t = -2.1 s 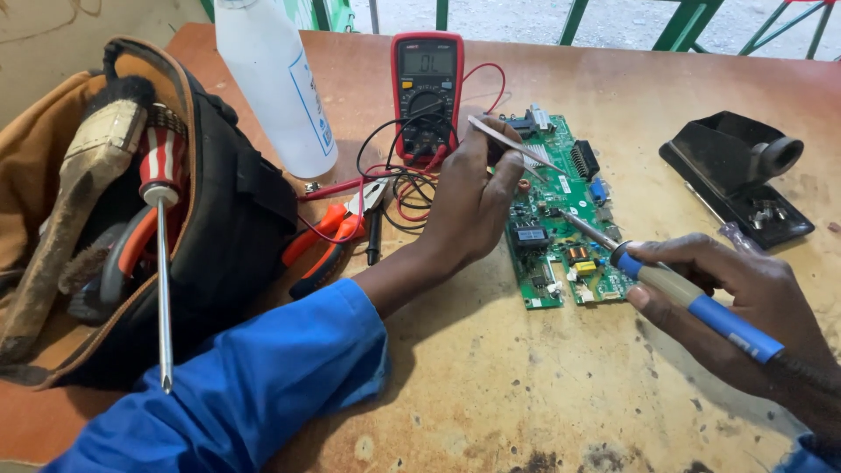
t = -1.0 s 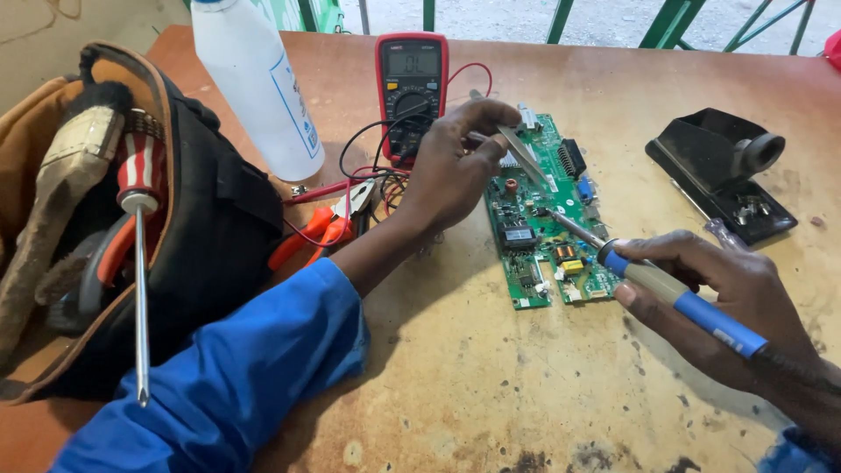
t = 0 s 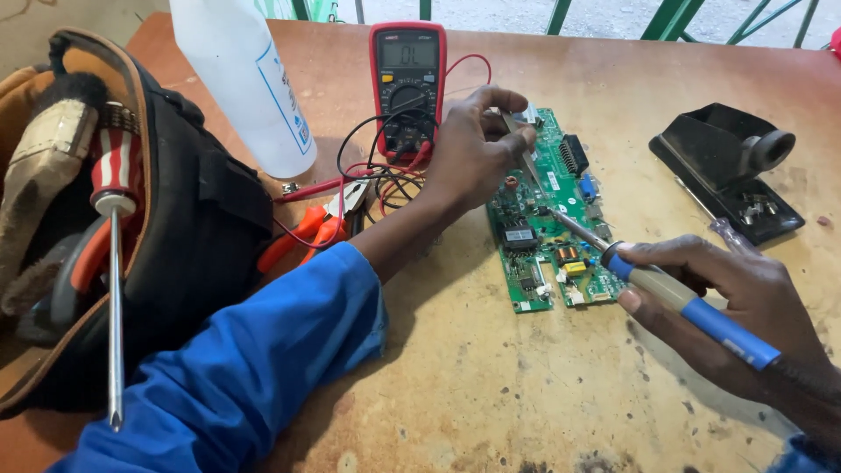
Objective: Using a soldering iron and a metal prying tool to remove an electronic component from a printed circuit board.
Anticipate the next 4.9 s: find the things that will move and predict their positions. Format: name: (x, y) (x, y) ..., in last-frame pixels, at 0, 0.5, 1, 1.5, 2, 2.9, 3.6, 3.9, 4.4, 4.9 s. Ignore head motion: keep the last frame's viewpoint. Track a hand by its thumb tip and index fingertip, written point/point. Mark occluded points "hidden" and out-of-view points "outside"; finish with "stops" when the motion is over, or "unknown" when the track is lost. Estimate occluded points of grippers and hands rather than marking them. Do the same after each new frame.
left hand: (533, 132)/(527, 111) (534, 139)/(524, 93) (530, 128)/(527, 92) (529, 144)/(531, 98) (514, 140)/(523, 89) (519, 138)/(528, 85) (501, 143)/(522, 102) (502, 140)/(520, 103) stops

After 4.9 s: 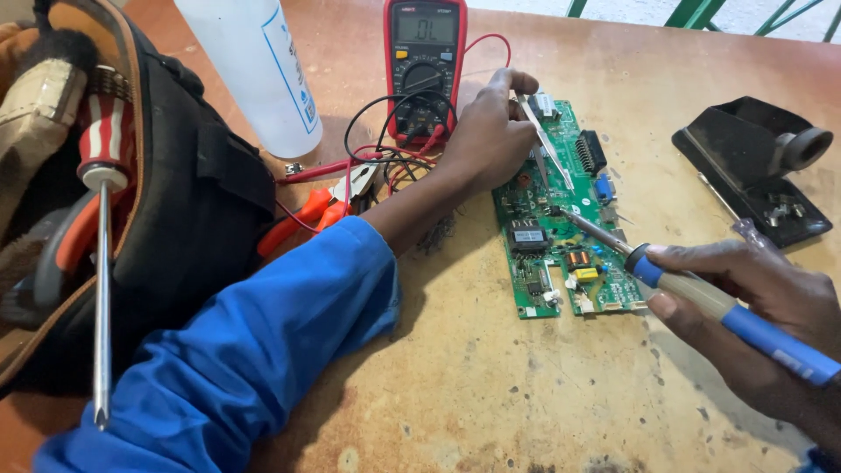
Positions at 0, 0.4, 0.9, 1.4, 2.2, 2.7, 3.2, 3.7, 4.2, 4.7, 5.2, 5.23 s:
blue and grey soldering iron: (692, 292) (679, 303) (681, 304) (680, 302) (676, 304) (677, 305) (676, 305) (680, 300) (673, 306) stops
metal tweezers: (543, 139) (539, 136) (540, 98) (561, 143) (570, 161) (571, 166) (571, 167) (571, 166) (568, 163) (565, 165) (572, 175) (572, 175)
left hand: (518, 132)/(537, 92) (522, 135)/(533, 93) (542, 99)/(545, 51) (548, 151)/(570, 96) (575, 168)/(564, 161) (580, 167)/(568, 164) (581, 169)/(570, 161) (581, 174)/(570, 163) (578, 178)/(563, 161) (574, 178)/(560, 165) (580, 180)/(565, 180) (581, 182)/(566, 181)
right hand: (658, 291)/(659, 251) (644, 310)/(638, 263) (645, 310)/(641, 265) (645, 311)/(639, 266) (641, 316)/(635, 271) (647, 311)/(637, 269) (644, 311)/(639, 269) (647, 305)/(641, 261) (641, 315)/(637, 267) stops

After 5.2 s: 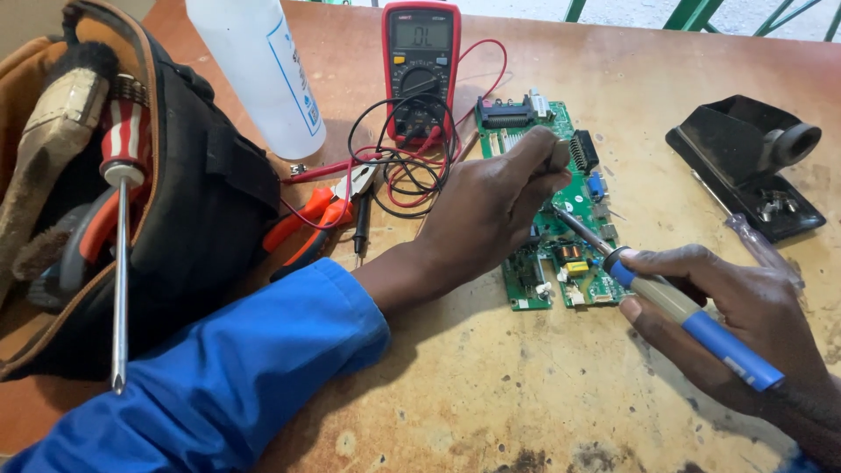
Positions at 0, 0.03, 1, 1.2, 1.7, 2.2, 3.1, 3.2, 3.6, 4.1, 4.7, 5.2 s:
blue and grey soldering iron: (660, 297) (661, 297) (660, 297) (660, 296) (659, 294) (663, 292) (663, 290) (664, 290) (670, 290) (672, 286) (709, 272) (707, 275)
metal tweezers: (556, 169) (555, 170) (551, 166) (562, 178) (560, 178) (546, 172) (536, 159) (535, 158) (521, 157) (514, 150) (522, 171) (521, 171)
left hand: (563, 175)/(549, 174) (564, 177)/(550, 175) (557, 174)/(549, 167) (567, 192)/(562, 185) (556, 200)/(559, 190) (557, 184)/(545, 174) (549, 174)/(539, 145) (550, 174)/(536, 154) (538, 163)/(534, 153) (495, 192)/(507, 180) (505, 202)/(507, 191) (498, 206)/(508, 186)
right hand: (627, 305)/(627, 263) (627, 305)/(628, 263) (626, 303)/(629, 265) (625, 304)/(626, 265) (626, 302)/(627, 263) (628, 299)/(631, 256) (627, 296)/(633, 259) (628, 296)/(633, 257) (629, 293)/(638, 253) (636, 282)/(651, 247) (673, 259)/(662, 240) (674, 267)/(663, 239)

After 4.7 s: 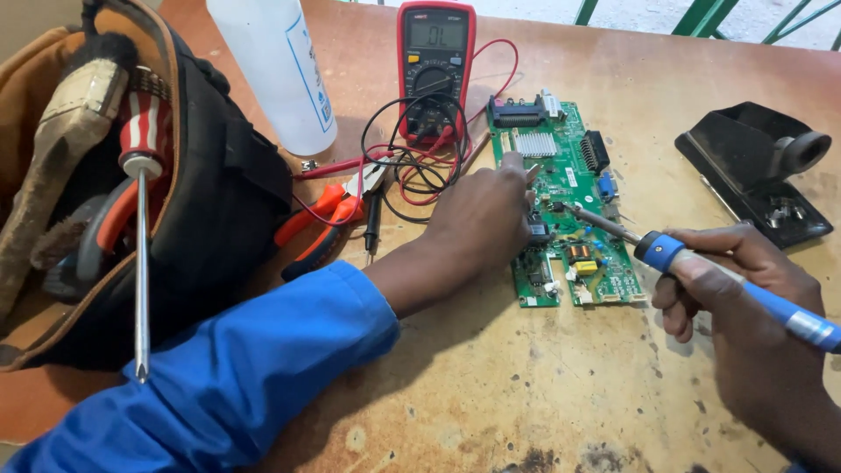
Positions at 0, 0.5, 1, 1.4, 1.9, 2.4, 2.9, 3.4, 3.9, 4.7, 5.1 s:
blue and grey soldering iron: (716, 276) (715, 280) (691, 286) (662, 296) (653, 296) (667, 300) (680, 280) (684, 272) (702, 275) stops
metal tweezers: (531, 172) (530, 172) (531, 172) (533, 173) (532, 173) (530, 172) (530, 172) (528, 169) (554, 121) (576, 151) (578, 152)
left hand: (514, 203)/(516, 191) (506, 206)/(516, 187) (508, 204)/(517, 189) (506, 210)/(516, 191) (518, 220)/(514, 187) (513, 213)/(514, 189) (512, 211)/(515, 186) (512, 202)/(514, 179) (546, 139)/(550, 152) (595, 150)/(618, 147) (586, 171)/(604, 161)
right hand: (680, 263)/(670, 244) (682, 271)/(671, 243) (661, 277)/(655, 253) (634, 289)/(642, 254) (620, 289)/(628, 249) (634, 289)/(649, 248) (650, 264)/(665, 240) (654, 261)/(669, 236) (663, 265)/(686, 237) (674, 260)/(692, 237) (671, 263)/(689, 243)

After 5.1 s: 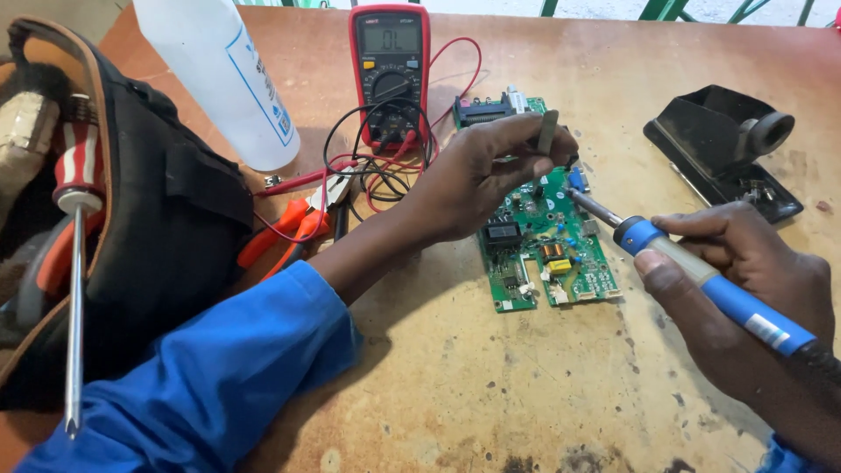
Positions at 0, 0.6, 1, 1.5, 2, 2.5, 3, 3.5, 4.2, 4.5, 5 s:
blue and grey soldering iron: (679, 260) (678, 262) (680, 279) (615, 360) (575, 355) (571, 357) (570, 360) (566, 348) (570, 355) stops
metal tweezers: (544, 147) (538, 143) (501, 144) (426, 212) (434, 221) stops
small black chip component: (537, 192) (538, 193) (513, 193) (447, 250) (443, 257) stops
left hand: (554, 166)/(571, 155) (546, 160)/(560, 153) (519, 159)/(525, 151) (438, 226)/(447, 219) (440, 231)/(452, 224) stops
right hand: (646, 253)/(664, 231) (646, 253)/(662, 230) (644, 271)/(659, 237) (579, 359)/(593, 312) (546, 357)/(560, 305) (543, 359)/(557, 310) (542, 365)/(548, 312) (541, 359)/(545, 309) (545, 365)/(546, 308) (548, 366)/(550, 314) (552, 363)/(550, 310)

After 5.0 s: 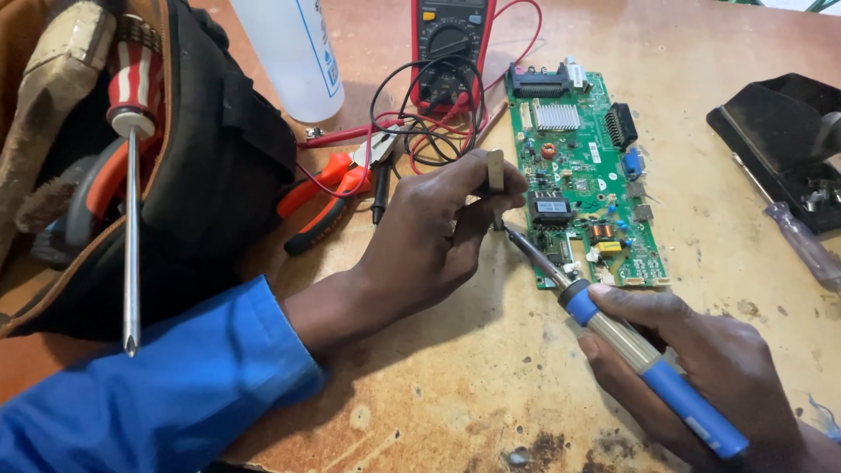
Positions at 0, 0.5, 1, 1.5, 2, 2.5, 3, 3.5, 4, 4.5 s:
blue and grey soldering iron: (620, 340) (619, 337) (640, 337) (647, 334) (649, 342) (653, 343) (637, 340) (652, 361) (642, 348) (649, 347)
metal tweezers: (497, 187) (497, 189) (495, 187) (475, 164) (460, 155) (477, 167) (486, 179) (483, 171) (492, 181) (496, 182)
left hand: (500, 199)/(516, 195) (503, 198)/(514, 198) (503, 198)/(514, 191) (492, 172)/(491, 161) (479, 165)/(479, 155) (491, 176)/(498, 162) (502, 188)/(506, 186) (500, 182)/(504, 177) (503, 194)/(514, 189) (502, 196)/(516, 184)
right hand: (593, 346)/(596, 293) (591, 346)/(598, 290) (604, 338)/(617, 286) (613, 337)/(630, 283) (617, 340)/(630, 287) (617, 342)/(632, 285) (601, 348)/(611, 290) (615, 357)/(617, 303) (610, 346)/(618, 296) (614, 347)/(625, 290)

